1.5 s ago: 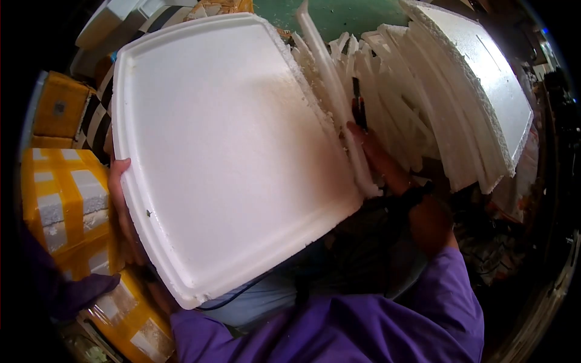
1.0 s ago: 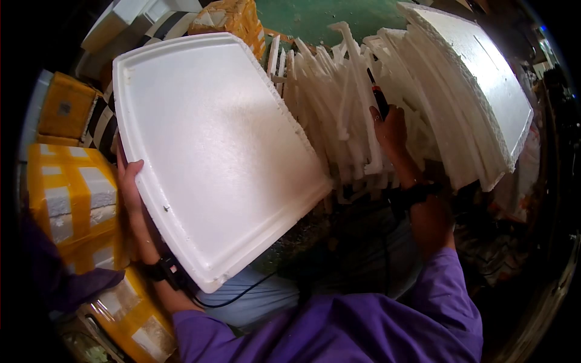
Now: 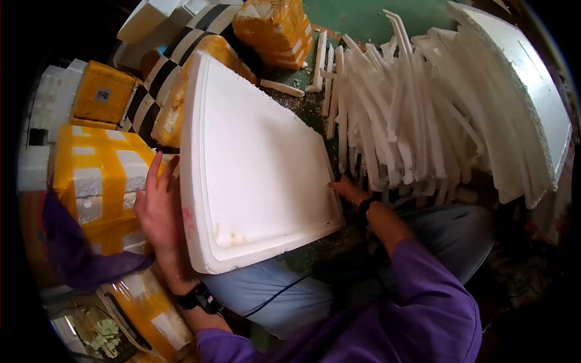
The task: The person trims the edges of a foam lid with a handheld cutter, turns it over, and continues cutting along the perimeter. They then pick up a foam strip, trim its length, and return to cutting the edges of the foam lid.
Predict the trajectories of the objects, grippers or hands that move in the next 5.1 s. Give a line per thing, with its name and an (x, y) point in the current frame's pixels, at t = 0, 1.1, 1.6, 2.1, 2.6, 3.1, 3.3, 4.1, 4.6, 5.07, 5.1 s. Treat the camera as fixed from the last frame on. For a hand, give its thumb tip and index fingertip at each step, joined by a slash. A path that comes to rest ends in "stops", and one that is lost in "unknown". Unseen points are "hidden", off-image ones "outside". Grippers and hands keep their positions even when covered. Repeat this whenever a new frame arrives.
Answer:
white foam lid: (254, 168) (268, 153) (268, 139) (270, 143) (268, 150) (274, 157) (276, 164) (284, 183) (285, 181) (286, 191) (285, 192)
black handheld cutter: (337, 176) (320, 143) (315, 140) (318, 146) (320, 150) (323, 158) (324, 160) (331, 178) (334, 191) (338, 200) (338, 201)
left hand: (141, 191)/(161, 155) (251, 165)/(224, 123) (257, 164)/(225, 118) (254, 164)/(225, 118) (254, 160)/(230, 116) (259, 161)/(235, 117) (260, 160)/(238, 116) (264, 160)/(243, 118) (262, 159)/(243, 118) stops
right hand: (327, 184)/(333, 180) (319, 144)/(322, 150) (312, 143)/(315, 143) (313, 146)/(315, 146) (315, 155)/(321, 153) (319, 161)/(322, 163) (321, 165)/(323, 168) (330, 184)/(329, 189) (332, 198)/(332, 200) (336, 209)/(337, 212) (336, 210)/(337, 213)

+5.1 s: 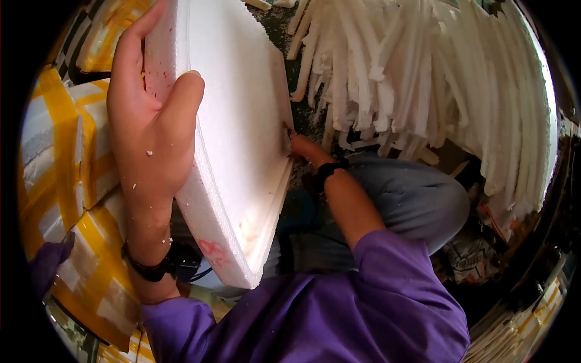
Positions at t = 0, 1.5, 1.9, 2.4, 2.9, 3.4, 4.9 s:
white foam lid: (229, 132) (233, 157) (247, 161) (260, 156) (251, 141) (204, 158) (223, 44)
black handheld cutter: (289, 132) (293, 148) (299, 153) (297, 160) (304, 149) (316, 132) (461, 66)
left hand: (187, 69)/(171, 1) (194, 70)/outside (213, 70)/outside (224, 64)/outside (201, 66)/outside unknown
right hand: (285, 142)/(285, 145) (294, 174)/(293, 153) (300, 155)/(307, 170) (301, 177)/(299, 159) (295, 166)/(297, 170) (311, 142)/(323, 144) (448, 69)/(433, 79)

